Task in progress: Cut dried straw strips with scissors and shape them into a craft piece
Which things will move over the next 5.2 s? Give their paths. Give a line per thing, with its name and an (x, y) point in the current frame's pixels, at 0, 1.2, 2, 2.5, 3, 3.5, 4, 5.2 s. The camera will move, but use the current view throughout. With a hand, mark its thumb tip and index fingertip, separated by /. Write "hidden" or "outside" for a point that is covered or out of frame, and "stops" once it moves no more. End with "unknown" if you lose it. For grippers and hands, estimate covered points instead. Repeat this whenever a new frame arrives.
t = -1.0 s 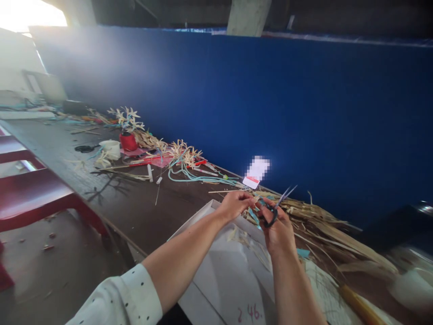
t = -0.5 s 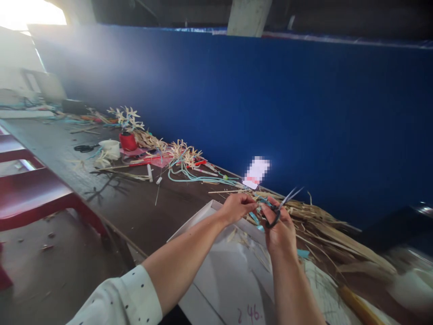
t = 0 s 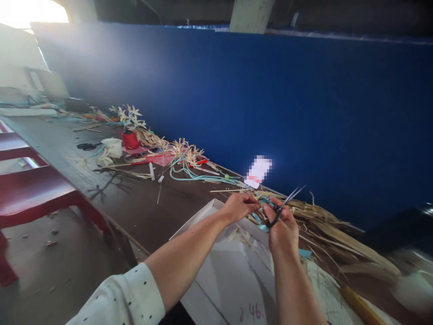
black-handled scissors: (279, 209) (254, 208) (253, 207) (258, 206) (279, 209) (279, 208) (276, 208) (249, 208)
small dried straw piece: (260, 207) (250, 190) (250, 190) (252, 190) (260, 204) (260, 204) (257, 202) (244, 186)
left hand: (261, 206)/(260, 208) (251, 190)/(248, 194) (251, 191)/(249, 194) (253, 191)/(251, 194) (259, 204)/(258, 204) (260, 202)/(256, 205) (257, 196)/(254, 201) (243, 183)/(244, 188)
right hand: (266, 204)/(273, 196) (244, 213)/(243, 208) (244, 211)/(242, 205) (247, 209)/(247, 205) (265, 205)/(271, 195) (264, 206)/(270, 197) (262, 206)/(267, 197) (241, 214)/(240, 209)

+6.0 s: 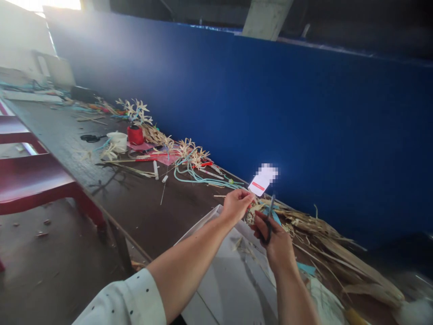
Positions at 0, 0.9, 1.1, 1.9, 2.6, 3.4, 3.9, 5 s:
black-handled scissors: (269, 217) (280, 221) (282, 220) (278, 219) (279, 219) (294, 223) (292, 222) (289, 222)
small dried straw piece: (255, 198) (266, 209) (267, 209) (265, 210) (268, 208) (274, 219) (271, 217) (267, 211)
left hand: (255, 194)/(254, 200) (268, 208)/(265, 207) (269, 210)/(266, 207) (268, 208)/(264, 212) (270, 207)/(265, 211) (279, 219)/(272, 222) (272, 212)/(268, 220) (267, 206)/(263, 210)
right hand: (257, 217)/(256, 212) (266, 216)/(269, 209) (268, 216)/(271, 208) (265, 216)/(266, 208) (266, 216)/(268, 208) (280, 216)/(282, 210) (277, 216)/(281, 209) (273, 218)/(279, 209)

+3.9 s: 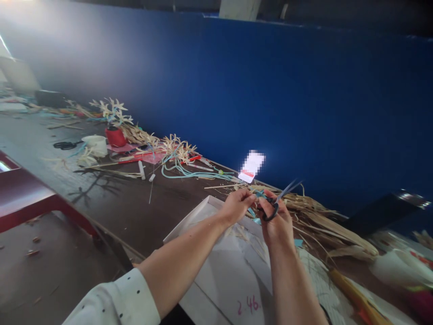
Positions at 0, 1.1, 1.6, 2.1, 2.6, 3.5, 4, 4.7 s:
black-handled scissors: (276, 201) (273, 202) (252, 204) (248, 208) (249, 208) (270, 202) stops
small dried straw piece: (257, 200) (253, 195) (246, 186) (242, 184) (242, 185) (251, 193) (256, 202) (256, 203)
left hand: (258, 195)/(255, 203) (252, 190)/(249, 195) (244, 183)/(243, 189) (241, 182)/(240, 187) (241, 182)/(240, 189) (252, 190)/(248, 193) (256, 199)/(253, 201) (257, 203)/(253, 205)
right hand: (262, 198)/(266, 191) (259, 200)/(265, 191) (245, 206)/(243, 201) (240, 212)/(238, 206) (240, 212)/(237, 207) (257, 200)/(262, 190) (263, 200)/(267, 191) (259, 204)/(263, 191)

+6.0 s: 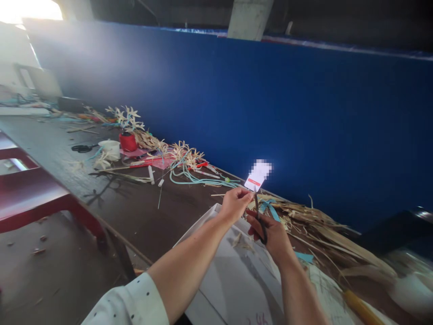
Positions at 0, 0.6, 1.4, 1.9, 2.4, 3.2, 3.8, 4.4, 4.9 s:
black-handled scissors: (258, 215) (272, 212) (287, 215) (292, 217) (294, 218) (305, 224) (305, 222) (298, 220) (296, 219)
small dried straw piece: (253, 194) (257, 196) (267, 215) (271, 217) (267, 217) (248, 241) (259, 237) (260, 206) (261, 201)
left hand: (254, 194)/(252, 197) (256, 195)/(256, 199) (269, 219)/(266, 216) (271, 219)/(268, 218) (269, 217)/(265, 216) (249, 244)/(251, 242) (259, 242)/(258, 239) (264, 210)/(259, 205) (263, 208)/(259, 202)
right hand: (249, 218)/(246, 212) (260, 211)/(260, 206) (273, 210)/(275, 205) (277, 210)/(279, 206) (281, 210)/(281, 207) (293, 211)/(295, 210) (292, 211)/(295, 211) (283, 210)/(285, 208) (282, 210)/(284, 208)

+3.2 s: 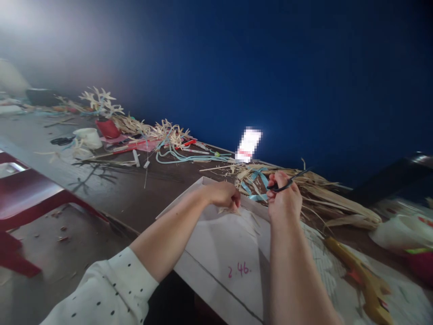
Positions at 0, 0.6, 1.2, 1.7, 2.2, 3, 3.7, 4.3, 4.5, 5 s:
black-handled scissors: (288, 183) (288, 181) (281, 180) (279, 180) (280, 181) (280, 181) (271, 176) stops
small dried straw piece: (235, 207) (243, 202) (243, 172) (244, 167) (247, 212) (256, 216) (249, 182) stops
left hand: (235, 209)/(237, 207) (243, 206)/(243, 204) (246, 175)/(243, 173) (245, 173)/(243, 169) (248, 211)/(248, 212) (256, 215)/(254, 217) (254, 177)/(248, 181) (255, 180)/(251, 184) stops
right hand: (276, 172)/(279, 172) (275, 172)/(279, 172) (265, 173)/(269, 171) (264, 173)/(268, 172) (267, 172)/(269, 172) (266, 173)/(270, 172) (256, 174)/(261, 167) stops

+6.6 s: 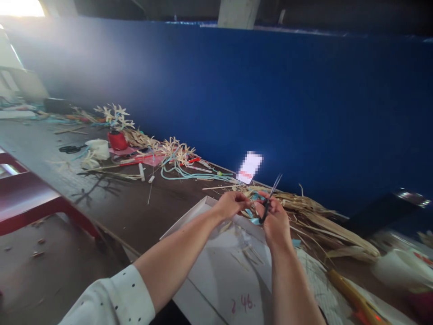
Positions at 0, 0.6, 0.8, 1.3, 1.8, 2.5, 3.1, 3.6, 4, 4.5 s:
black-handled scissors: (267, 201) (268, 202) (268, 203) (268, 203) (270, 202) (273, 201) stops
small dried straw piece: (252, 203) (253, 206) (252, 206) (253, 205) (254, 207) (255, 209) (257, 211) (258, 209) (255, 208) (254, 205)
left hand: (253, 203)/(250, 205) (252, 204)/(251, 206) (253, 203)/(251, 206) (254, 201)/(249, 207) (254, 208)/(251, 209) (258, 208)/(253, 210) (257, 213)/(257, 207) (260, 209)/(256, 208) (258, 204)/(252, 207) (254, 202)/(251, 204)
right hand: (254, 202)/(261, 191) (255, 202)/(260, 191) (255, 202)/(261, 191) (255, 202)/(260, 192) (258, 200)/(259, 196) (261, 200)/(263, 193) (265, 199)/(268, 192) (263, 198)/(267, 191) stops

